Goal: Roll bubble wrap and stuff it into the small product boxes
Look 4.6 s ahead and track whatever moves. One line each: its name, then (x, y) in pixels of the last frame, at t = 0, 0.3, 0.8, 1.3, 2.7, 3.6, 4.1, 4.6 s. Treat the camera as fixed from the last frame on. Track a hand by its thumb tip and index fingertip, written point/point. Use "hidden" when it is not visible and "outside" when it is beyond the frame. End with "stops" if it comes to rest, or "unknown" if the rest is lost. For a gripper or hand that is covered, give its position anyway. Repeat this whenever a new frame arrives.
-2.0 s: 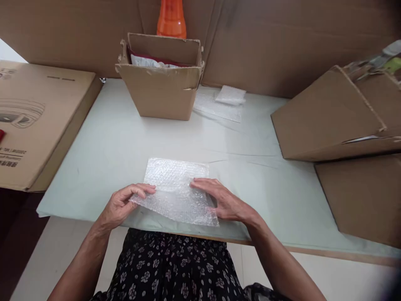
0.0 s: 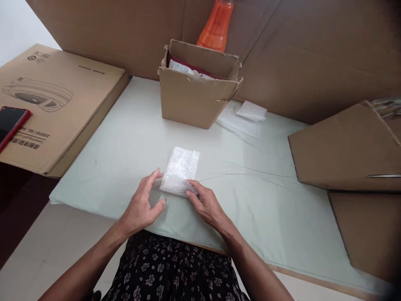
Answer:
bubble wrap sheet: (180, 171) (181, 173) (178, 184) (175, 187) (374, 129) (190, 141) (190, 141) hidden
small cardboard box with snack bags: (197, 90) (197, 90) (197, 90) (197, 90) (203, 148) (196, 144) (196, 144) (188, 132)
left hand: (162, 196)/(158, 170) (168, 181)/(166, 164) (170, 196)/(174, 175) (165, 186)/(162, 165) (165, 160)/(178, 160) (147, 157)/(142, 133) (150, 156)/(133, 131) (169, 152)/(165, 141)
right hand: (188, 191)/(181, 181) (196, 194)/(194, 181) (189, 196)/(182, 190) (182, 186)/(182, 180) (332, 149)/(350, 139) (221, 132)/(219, 131) (258, 140)/(241, 133) (220, 175)/(230, 153)

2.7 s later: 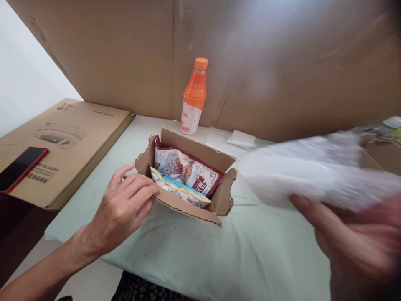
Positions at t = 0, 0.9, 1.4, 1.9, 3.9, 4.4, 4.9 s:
bubble wrap sheet: (307, 174) (178, 173) (178, 173) hidden hidden hidden hidden
small cardboard box with snack bags: (185, 182) (178, 178) (178, 178) (177, 165) outside stops
left hand: (148, 196)/(159, 195) (135, 191)/(129, 172) (139, 189)/(126, 165) (160, 183)/(156, 172) (203, 284)/(216, 278) (223, 230)/(229, 225) (235, 235)/(239, 231)
right hand: (285, 188)/(299, 178) (198, 169)/(198, 166) (227, 177)/(214, 170) (207, 207)/(216, 184) unknown

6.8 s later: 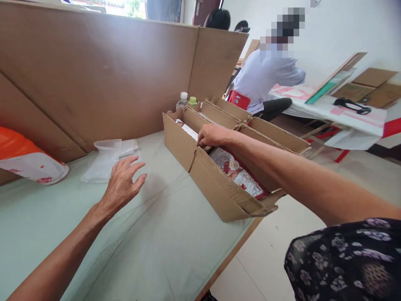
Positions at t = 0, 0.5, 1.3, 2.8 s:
left hand: (143, 173)/(145, 165) (155, 172)/(158, 166) (113, 162)/(102, 150) unknown

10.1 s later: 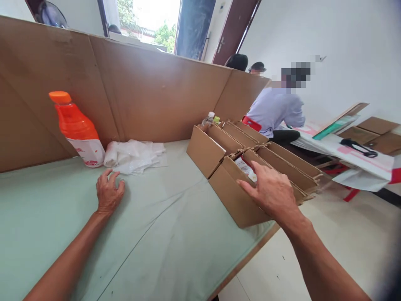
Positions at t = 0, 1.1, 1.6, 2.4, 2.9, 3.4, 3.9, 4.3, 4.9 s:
small cardboard box with snack bags: (247, 191) (113, 230) (57, 197) (63, 195) (63, 193) (60, 186) (39, 185) stops
narrow bubble wrap strip: (138, 152) (138, 152) (138, 152) (136, 149) (146, 193) (146, 193) (146, 193) (146, 193) (153, 219)
left hand: (122, 178)/(121, 172) (81, 298)/(59, 273) (47, 237)/(32, 235) (51, 231)/(32, 227) (47, 231)/(29, 230) (46, 230)/(21, 228) (43, 227)/(19, 214) (23, 249)/outside (137, 262)/(145, 259)
right hand: (240, 173)/(244, 163) (169, 232)/(165, 217) (120, 214)/(113, 193) (137, 151)/(137, 151) (131, 196)/(126, 182) (112, 200)/(109, 185) (101, 204)/(100, 181) (142, 192)/(135, 185) (154, 180)/(148, 182)

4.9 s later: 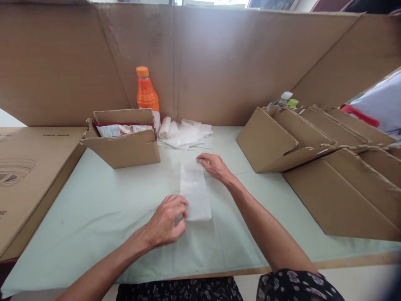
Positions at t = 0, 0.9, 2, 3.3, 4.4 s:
small cardboard box with snack bags: (124, 140) (124, 140) (124, 140) (134, 163) (160, 163)
narrow bubble wrap strip: (195, 191) (186, 190) (180, 201) (126, 133) (154, 167)
left hand: (179, 216)/(185, 218) (177, 219)/(183, 203) (166, 214)/(162, 198) (112, 181)/(125, 177) (129, 203)/(114, 188)
right hand: (200, 160)/(194, 160) (190, 218)/(183, 212) (188, 216)/(182, 208) (135, 133)/(140, 136) (176, 172)/(179, 165)

